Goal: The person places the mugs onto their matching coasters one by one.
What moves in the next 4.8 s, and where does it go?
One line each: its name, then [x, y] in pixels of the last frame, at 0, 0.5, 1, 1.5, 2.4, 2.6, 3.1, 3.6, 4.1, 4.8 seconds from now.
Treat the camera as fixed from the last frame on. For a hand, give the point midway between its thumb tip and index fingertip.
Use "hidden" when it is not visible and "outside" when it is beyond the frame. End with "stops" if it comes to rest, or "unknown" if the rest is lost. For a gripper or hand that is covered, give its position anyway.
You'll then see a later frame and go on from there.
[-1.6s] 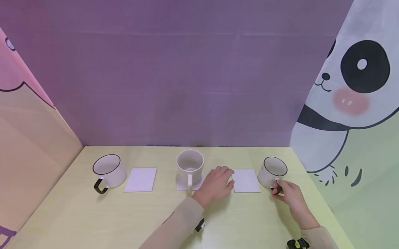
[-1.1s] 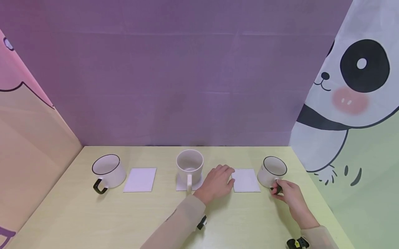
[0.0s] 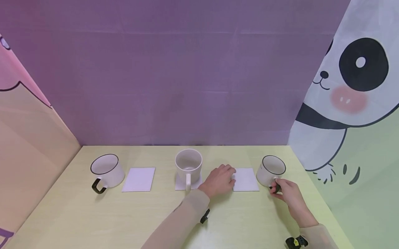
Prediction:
narrow white mug with black rim and handle: [271, 172] [271, 171] [271, 171] [271, 169] [269, 165] [269, 165] [268, 164] [263, 163] [259, 164] [254, 163]
right hand: [267, 181] [267, 180] [266, 181] [267, 177] [266, 174] [268, 174] [266, 174] [261, 173] [258, 173] [251, 172]

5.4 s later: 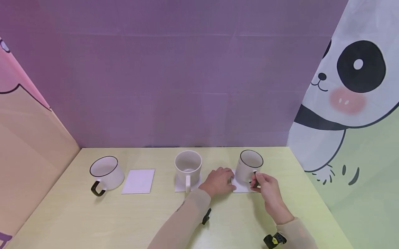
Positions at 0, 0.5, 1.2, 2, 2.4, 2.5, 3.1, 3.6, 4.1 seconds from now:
left hand: [228, 181] [228, 182] [227, 181] [225, 184] [224, 181] [224, 182] [225, 191] [223, 203] [211, 207]

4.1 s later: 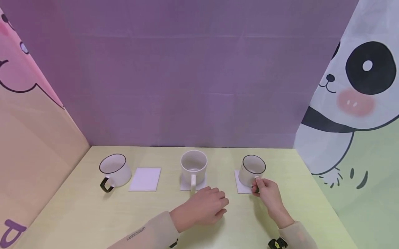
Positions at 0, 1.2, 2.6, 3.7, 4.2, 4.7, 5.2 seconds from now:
left hand: [216, 206] [195, 192] [157, 175] [132, 171] [119, 171] [107, 175] [99, 177]

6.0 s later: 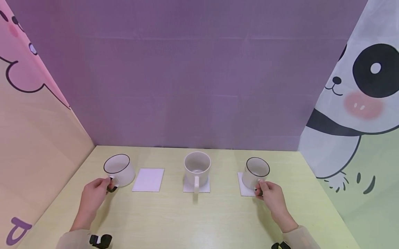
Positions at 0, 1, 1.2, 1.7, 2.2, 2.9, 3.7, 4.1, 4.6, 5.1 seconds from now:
right hand: [251, 183] [251, 183] [253, 182] [254, 180] [243, 177] [228, 184] [216, 193] [208, 196] [200, 198] [193, 199]

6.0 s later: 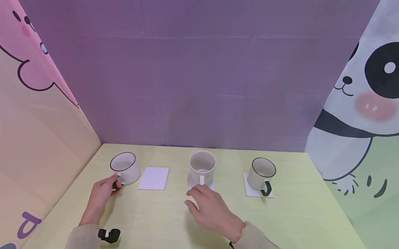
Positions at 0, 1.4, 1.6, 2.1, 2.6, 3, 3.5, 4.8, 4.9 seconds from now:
right hand: [182, 197] [165, 180] [164, 177] [162, 175] [160, 175] stops

